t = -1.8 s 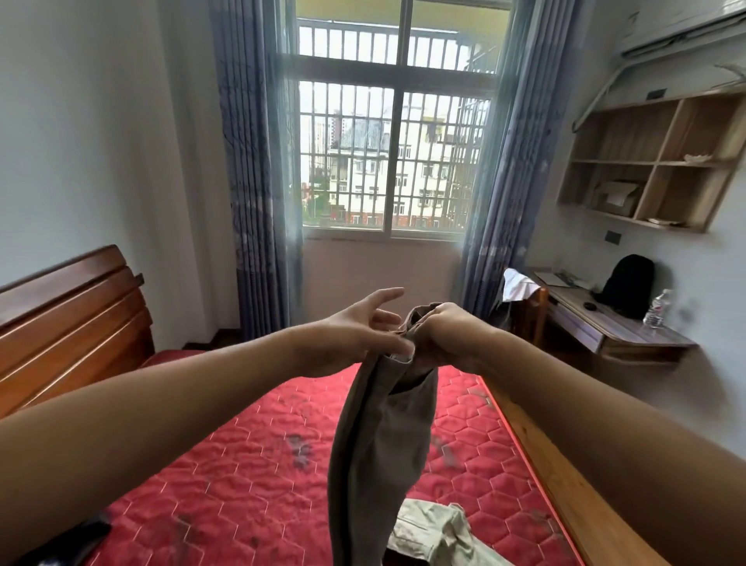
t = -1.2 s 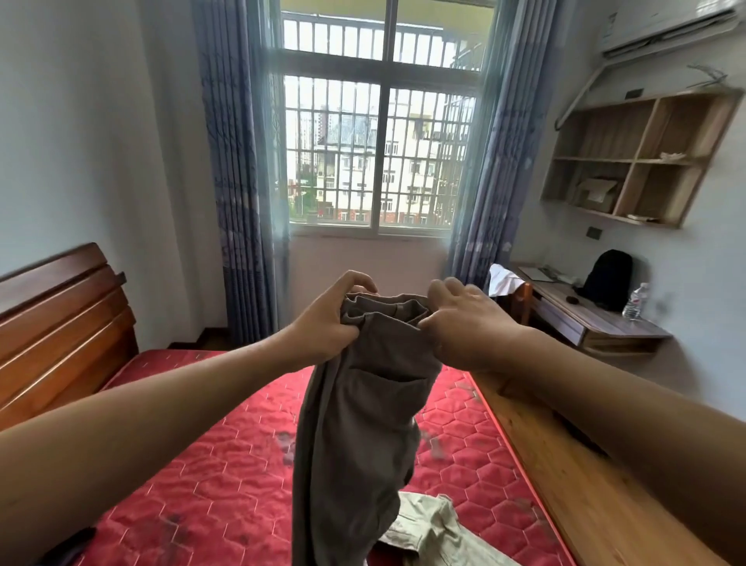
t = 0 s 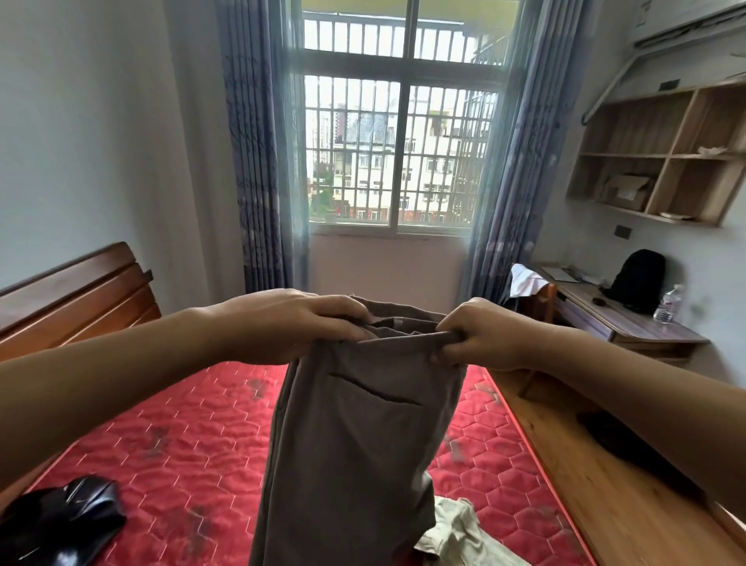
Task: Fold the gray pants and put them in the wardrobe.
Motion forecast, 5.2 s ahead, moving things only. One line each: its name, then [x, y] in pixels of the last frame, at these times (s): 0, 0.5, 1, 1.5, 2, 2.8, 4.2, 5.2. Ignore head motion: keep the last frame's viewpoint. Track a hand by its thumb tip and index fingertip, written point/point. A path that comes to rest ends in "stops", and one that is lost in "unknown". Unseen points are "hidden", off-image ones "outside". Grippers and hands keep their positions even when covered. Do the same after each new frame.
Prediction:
gray pants: [356, 438] [386, 434] [367, 426] [376, 380] [355, 374] [333, 369] [310, 363] [323, 356]
left hand: [324, 338]/[371, 334] [320, 344]/[322, 346] [314, 328]/[309, 325] [312, 255]/[307, 240] [344, 277]/[373, 219] [348, 227]/[344, 223] [397, 205]/[389, 196] [271, 213]/[270, 198]
right hand: [439, 353]/[454, 355] [434, 350]/[446, 352] [426, 363]/[438, 360] [417, 309]/[416, 289] [387, 286]/[380, 275] [426, 373]/[410, 398] [439, 363]/[431, 361] [400, 217]/[399, 198]

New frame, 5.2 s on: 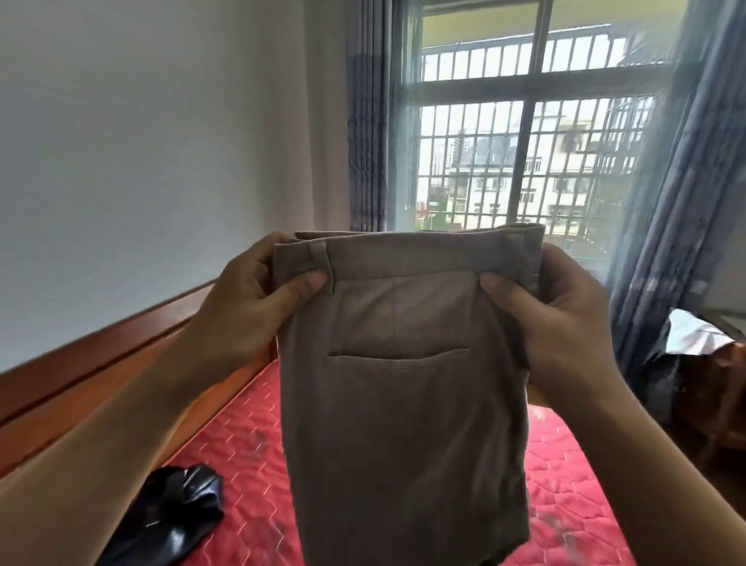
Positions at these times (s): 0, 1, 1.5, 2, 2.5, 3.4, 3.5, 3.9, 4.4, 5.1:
gray pants: [406, 403] outside outside outside outside outside outside outside outside outside
left hand: [323, 271]/[328, 251] [296, 423]/[292, 415] [341, 370]/[342, 357] [320, 551]/[321, 537] outside outside outside outside outside outside
right hand: [489, 275]/[489, 251] [384, 446]/[379, 428] [397, 379]/[411, 366] outside outside outside outside outside outside outside

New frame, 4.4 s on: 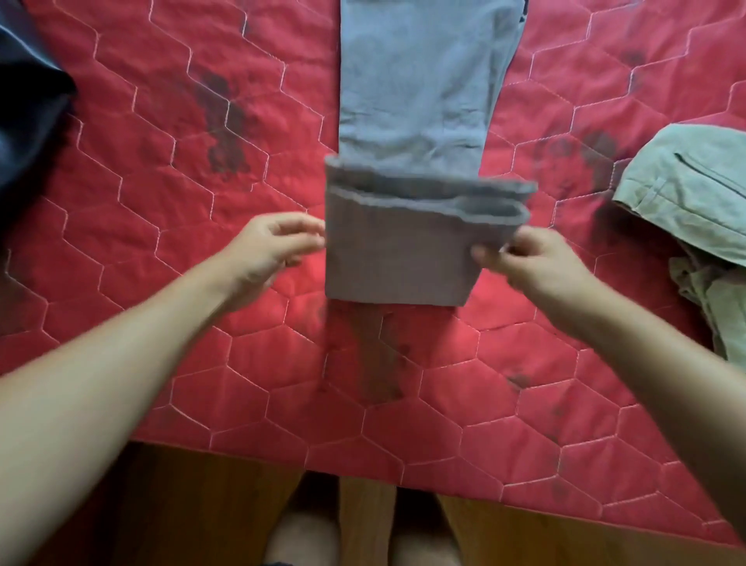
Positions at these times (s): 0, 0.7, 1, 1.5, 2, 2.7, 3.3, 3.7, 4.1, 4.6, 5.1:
gray pants: [414, 146] [405, 177] [405, 197] [406, 138] [406, 186] [412, 196] [412, 196] [412, 196] [412, 196] [408, 187] [408, 179]
left hand: [326, 252]/[333, 238] [333, 329]/[345, 310] [342, 349]/[351, 339] [347, 208]/[347, 208] [339, 343]/[342, 332] [363, 278]/[357, 237] [381, 143]/[381, 98] [397, 69]/[393, 14] [386, 82]/[372, 34] [340, 319]/[329, 284] [345, 337]/[334, 306]
right hand: [475, 258]/[466, 249] [438, 313]/[424, 311] [431, 347]/[420, 343] [437, 195]/[429, 209] [434, 360]/[442, 351] [402, 282]/[410, 247] [402, 133]/[408, 92] [410, 62]/[422, 16] [425, 69]/[443, 37] [425, 344]/[423, 334] [441, 352]/[423, 332]

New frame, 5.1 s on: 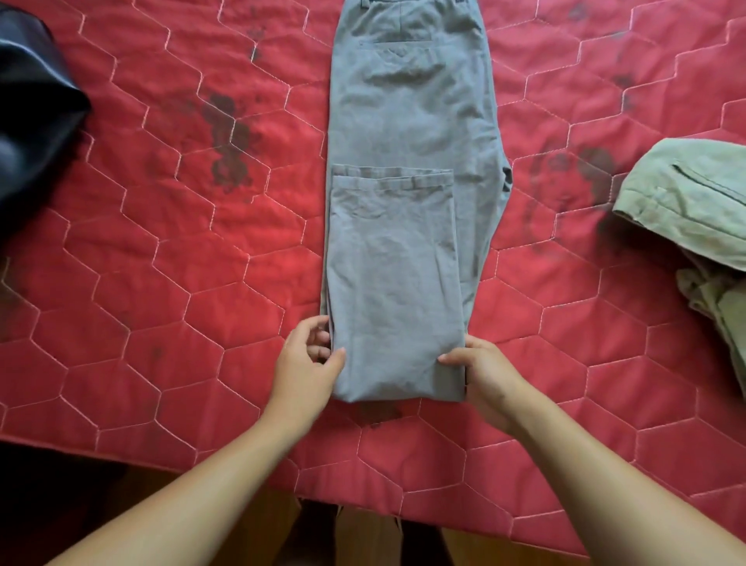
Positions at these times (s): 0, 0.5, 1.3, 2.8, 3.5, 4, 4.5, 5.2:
gray pants: [408, 198] [404, 225] [399, 217] [401, 256] [401, 222] [401, 239] [403, 238] [399, 284]
left hand: [341, 349]/[330, 316] [334, 393]/[344, 380] [345, 151]/[351, 141] [334, 341]/[345, 348] [339, 118]/[344, 97] [345, 216]/[341, 214] [343, 335]/[348, 322] [341, 259]/[344, 264]
right hand: [442, 368]/[424, 347] [432, 399]/[420, 389] [448, 155]/[442, 150] [429, 334]/[425, 337] [453, 120]/[446, 100] [433, 247]/[427, 249] [433, 347]/[424, 344] [433, 284]/[430, 294]

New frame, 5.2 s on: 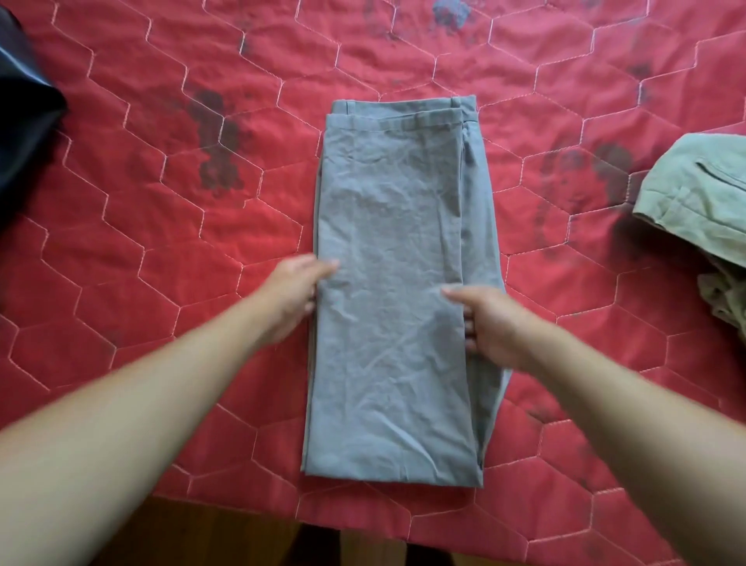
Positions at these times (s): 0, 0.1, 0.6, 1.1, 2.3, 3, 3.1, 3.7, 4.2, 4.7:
gray pants: [402, 292] [403, 290] [401, 270] [400, 274] [401, 284] stops
left hand: [340, 268]/[344, 273] [348, 192]/[352, 194] [338, 146]/[337, 122] [346, 292]/[350, 287] [339, 401]/[323, 335] [338, 367]/[328, 312] [360, 368]/[353, 303] [372, 368]/[368, 303] [372, 370]/[368, 304] [296, 425]/[331, 397]
right hand: [440, 293]/[436, 304] [431, 218]/[425, 224] [444, 143]/[439, 129] [432, 300]/[425, 301] [451, 396]/[465, 341] [514, 348]/[510, 333] [502, 343]/[508, 330] [536, 336]/[522, 342] [477, 357]/[487, 305] [470, 418]/[469, 387]

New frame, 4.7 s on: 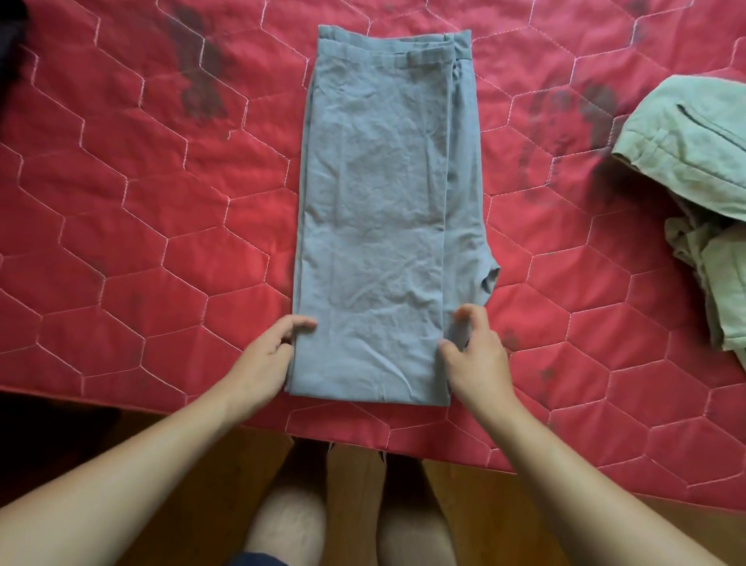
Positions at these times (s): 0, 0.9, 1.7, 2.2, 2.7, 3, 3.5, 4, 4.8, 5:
gray pants: [388, 222] [401, 117] [397, 230] [400, 222] [401, 221] [401, 221] [401, 221] [401, 221] [431, 105] [440, 78]
left hand: [285, 350]/[318, 326] [307, 80]/[311, 77] [317, 246]/[326, 225] [335, 154]/[338, 136] [371, 209]/[374, 148] [374, 229]/[382, 177] [355, 277]/[358, 229] [390, 174]/[389, 126] [334, 75]/[366, 35] [349, 158]/[367, 94]
right hand: [446, 346]/[446, 318] [488, 79]/[493, 131] [451, 308]/[440, 291] [464, 204]/[463, 178] [432, 214]/[442, 162] [402, 221]/[428, 169] [408, 301]/[432, 246] [410, 197]/[435, 144] [529, 88]/[538, 50] [514, 170]/[511, 112]

